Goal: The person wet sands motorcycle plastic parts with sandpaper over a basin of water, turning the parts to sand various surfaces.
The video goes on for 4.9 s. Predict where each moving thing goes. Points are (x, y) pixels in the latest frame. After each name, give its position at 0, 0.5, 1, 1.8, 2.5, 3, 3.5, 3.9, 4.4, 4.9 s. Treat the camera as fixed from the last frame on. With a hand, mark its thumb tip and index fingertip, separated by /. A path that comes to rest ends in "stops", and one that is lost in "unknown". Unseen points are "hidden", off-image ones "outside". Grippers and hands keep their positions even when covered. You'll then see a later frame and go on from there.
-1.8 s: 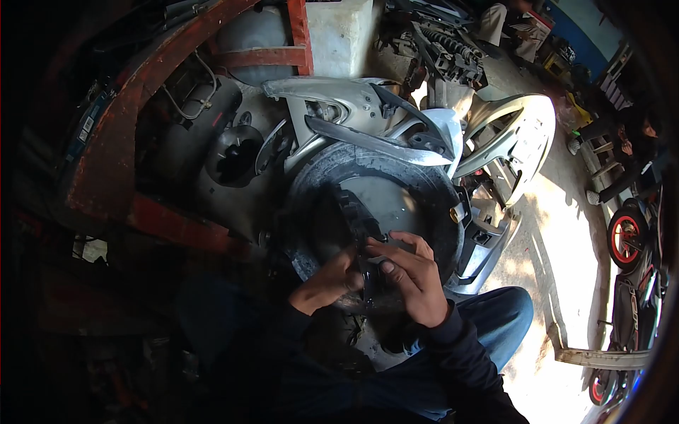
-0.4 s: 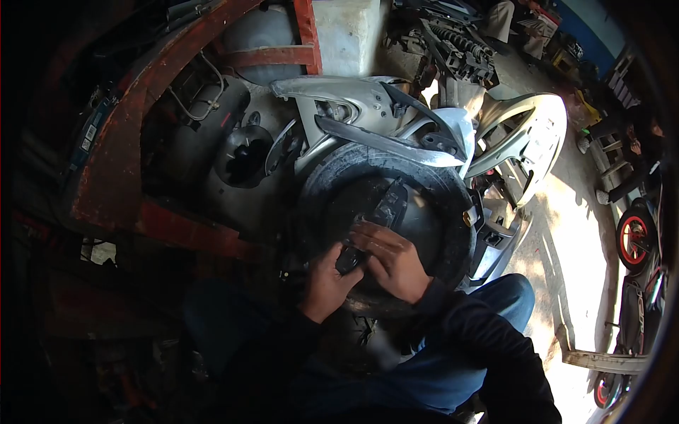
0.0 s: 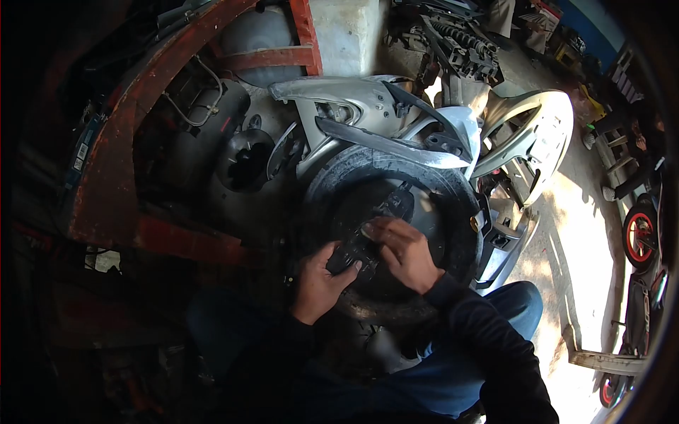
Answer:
black plastic motorcycle part: (373, 226) (372, 219) (376, 217) (382, 215) (377, 217) (379, 217) (379, 217) (378, 240) (374, 244) (378, 241)
dark sandpaper piece: (368, 229) (365, 232) (365, 222) hidden hidden hidden (385, 220) (398, 210) (405, 198) (406, 206)
left hand: (359, 265)/(353, 248) (357, 259)/(352, 242) (363, 256)/(358, 241) (379, 252)/(377, 230) (368, 257)/(373, 235) (374, 252)/(378, 229) (378, 254)/(382, 221) (390, 274)/(388, 246) (379, 254)/(373, 218) (386, 248)/(379, 212)
right hand: (383, 248)/(370, 232) (382, 255)/(367, 232) (384, 244)/(366, 221) (383, 260)/(371, 243) (382, 259)/(369, 245) (384, 254)/(373, 241) (387, 253)/(377, 235) (400, 256)/(380, 233) (407, 237)/(389, 214) (393, 250)/(390, 225)

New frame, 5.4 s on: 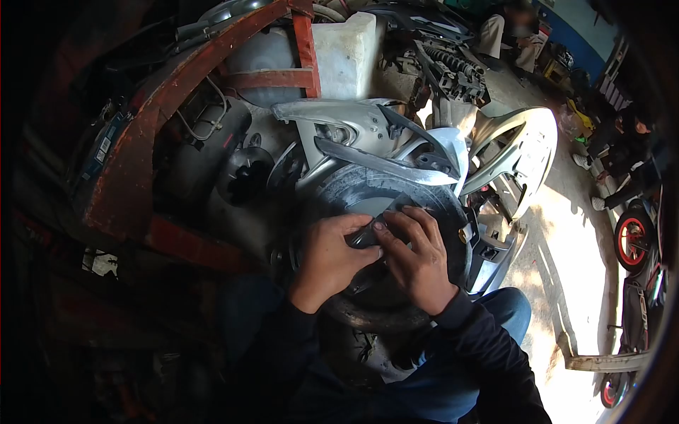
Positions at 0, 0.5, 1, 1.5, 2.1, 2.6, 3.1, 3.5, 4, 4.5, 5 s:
black plastic motorcycle part: (369, 243) (367, 237) (363, 236) (369, 235) (374, 235) (367, 230) (363, 233) (358, 230) (353, 238) (351, 242) (356, 246)
dark sandpaper piece: (398, 207) (387, 216) (396, 212) (401, 210) (394, 202) (395, 201) (391, 205) (387, 208) (399, 218) (375, 220) (383, 220)
left hand: (378, 248)/(368, 218) (373, 250)/(372, 211) (378, 248)/(371, 215) (384, 246)/(376, 220) (374, 243)/(368, 223) (366, 228)/(358, 213) (368, 237)/(361, 217) (356, 233)/(347, 215) (356, 245)/(345, 228) (356, 250)/(344, 236) (355, 251)/(344, 239)
right hand: (390, 254)/(380, 227) (379, 265)/(369, 246) (384, 262)/(369, 234) (388, 256)/(378, 230) (398, 237)/(388, 203) (393, 240)/(382, 206) (388, 235)/(377, 202) (392, 243)/(382, 208) (384, 249)/(375, 211) (379, 251)/(370, 220) (391, 236)/(382, 215)

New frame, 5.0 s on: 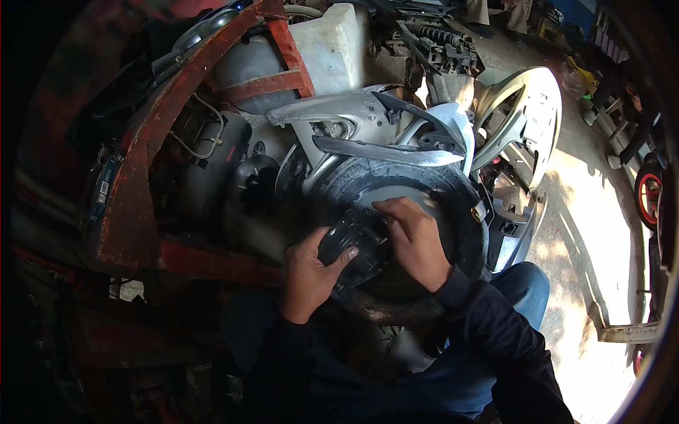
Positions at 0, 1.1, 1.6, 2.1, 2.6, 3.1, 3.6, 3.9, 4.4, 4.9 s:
black plastic motorcycle part: (355, 243) (354, 236) (356, 239) (359, 237) (364, 231) (373, 225) (358, 222) (357, 208) (352, 215) (350, 229)
dark sandpaper piece: (380, 212) (390, 201) (392, 204) (392, 196) (393, 197) (396, 200) (408, 186) (423, 231) (401, 222) (386, 243)
left hand: (355, 248)/(342, 237) (364, 245)/(350, 231) (364, 246)/(352, 235) (374, 245)/(360, 229) (372, 240)/(360, 225) (374, 228)/(361, 213) (340, 202)/(333, 197) (343, 202)/(335, 196) (336, 224)/(333, 215) (330, 240)/(325, 229)
right hand: (391, 228)/(378, 208) (384, 233)/(370, 215) (388, 232)/(376, 216) (386, 237)/(369, 210) (387, 234)/(372, 197) (401, 213)/(390, 189) (416, 194)/(406, 183) (421, 227)/(424, 224) (405, 223)/(401, 216) (393, 262)/(381, 248)

